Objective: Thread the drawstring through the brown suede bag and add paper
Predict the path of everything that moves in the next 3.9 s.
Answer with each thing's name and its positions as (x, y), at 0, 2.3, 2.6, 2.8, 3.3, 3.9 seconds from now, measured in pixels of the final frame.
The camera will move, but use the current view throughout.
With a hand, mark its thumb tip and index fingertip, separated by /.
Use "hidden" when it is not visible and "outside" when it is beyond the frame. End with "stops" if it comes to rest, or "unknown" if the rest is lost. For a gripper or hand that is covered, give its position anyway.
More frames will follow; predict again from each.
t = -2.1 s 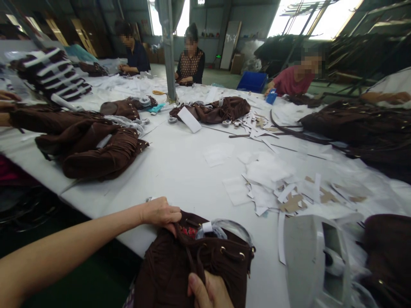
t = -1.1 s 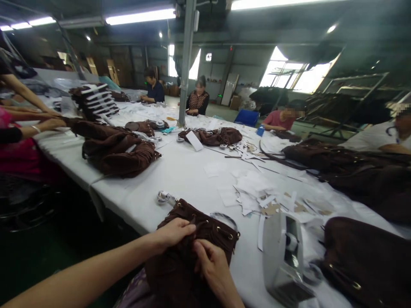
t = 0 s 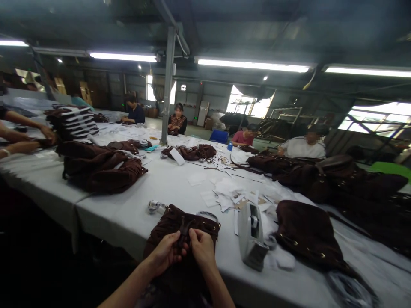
brown suede drawstring bag: (181, 248) hidden hidden (179, 243) (185, 242) (185, 240)
white tissue paper sheet: hidden (214, 196) (201, 213) (192, 236) (192, 253) (187, 235)
right hand: (190, 228)/(187, 236) (216, 200)/(217, 201) (206, 220)/(204, 215) (199, 238)/(199, 232) (196, 241)/(192, 241) (191, 223)/(185, 228)

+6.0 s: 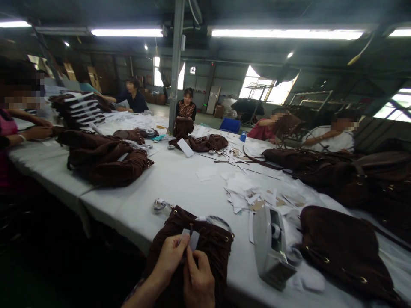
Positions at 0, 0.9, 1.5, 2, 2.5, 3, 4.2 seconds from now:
brown suede drawstring bag: (189, 255) (188, 258) (187, 252) (187, 252) (187, 252) (186, 251) (189, 240)
white tissue paper sheet: (189, 240) (186, 243) (186, 246) (186, 247) (185, 248) (187, 246) (189, 242)
left hand: (192, 236)/(189, 247) (191, 233)/(190, 237) (189, 235)/(190, 245) (186, 238)/(186, 244) (188, 242)/(189, 244) (187, 239)/(189, 243) (188, 238)/(193, 237)
right hand: (188, 263)/(185, 246) (197, 240)/(195, 255) (192, 236)/(193, 249) (190, 235)/(188, 243) (189, 237)/(189, 247) (191, 235)/(192, 246) (190, 231)/(190, 242)

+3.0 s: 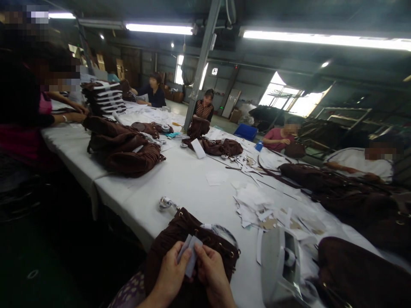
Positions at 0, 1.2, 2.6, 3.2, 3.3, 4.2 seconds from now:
brown suede drawstring bag: (189, 259) (193, 248) (189, 260) (189, 259) (189, 258) (187, 264)
left hand: (192, 247)/(192, 250) (193, 246)/(197, 244) (187, 263)/(200, 252) (197, 238)/(197, 248) (200, 239)/(198, 248) (198, 249)/(195, 257)
right hand: (197, 243)/(195, 254) (196, 239)/(193, 249) (204, 235)/(202, 256) (201, 233)/(204, 247) (200, 233)/(204, 249) (319, 293)/(310, 289)

